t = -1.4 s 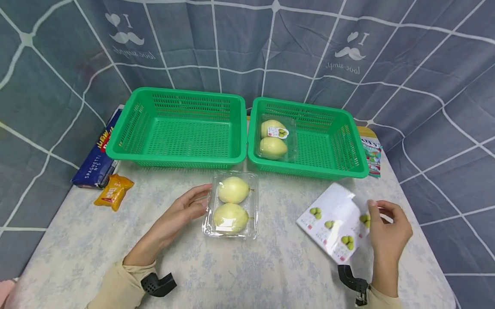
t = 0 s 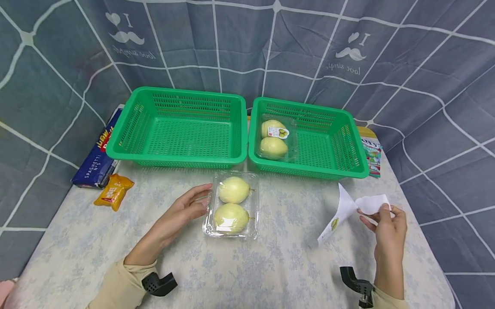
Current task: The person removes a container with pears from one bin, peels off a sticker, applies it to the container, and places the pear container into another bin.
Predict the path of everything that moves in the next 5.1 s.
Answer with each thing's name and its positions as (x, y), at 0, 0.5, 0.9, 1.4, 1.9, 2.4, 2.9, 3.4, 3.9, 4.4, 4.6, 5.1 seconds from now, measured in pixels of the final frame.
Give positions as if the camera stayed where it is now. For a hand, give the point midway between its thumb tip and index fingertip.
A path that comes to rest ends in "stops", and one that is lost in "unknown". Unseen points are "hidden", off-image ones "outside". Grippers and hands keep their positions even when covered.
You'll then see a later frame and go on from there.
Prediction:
white sheet of pear stickers: (339, 216) (307, 220) stops
single pear label sticker: (373, 204) (360, 203) (305, 191) (255, 193) (244, 193) (238, 196) (238, 198) stops
left hand: (206, 196) (206, 195) (210, 188) (240, 197) (239, 195) (233, 194) (232, 195) (228, 192) (221, 187) (222, 194) (220, 192) (233, 204)
right hand: (383, 204) (368, 200) (308, 190) (248, 199) (236, 205) (238, 200) (249, 196) (248, 197) (242, 198) (244, 200) (246, 196) (229, 209)

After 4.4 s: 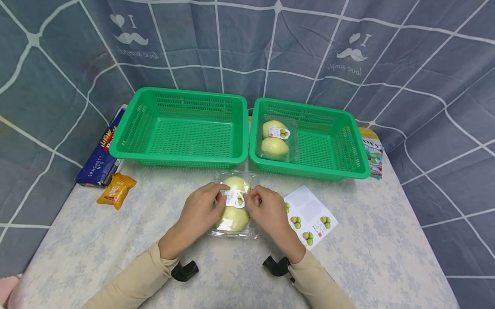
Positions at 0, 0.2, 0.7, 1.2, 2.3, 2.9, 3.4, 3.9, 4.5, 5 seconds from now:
clear plastic container of two pears: (234, 205) (234, 205) (234, 205) (234, 205) (234, 205) (231, 200) (235, 201) (235, 203) (247, 206) (294, 173)
single pear label sticker: (234, 199) (235, 199) (236, 199) (238, 199) hidden (233, 194) (236, 195) (236, 197) (249, 201) (297, 169)
left hand: (223, 193) (221, 191) (234, 203) (232, 210) (222, 201) (204, 190) (208, 194) (208, 195) (219, 196) (264, 161)
right hand: (245, 199) (247, 196) (230, 208) (242, 210) (235, 207) (256, 195) (260, 196) (260, 197) (273, 204) (322, 175)

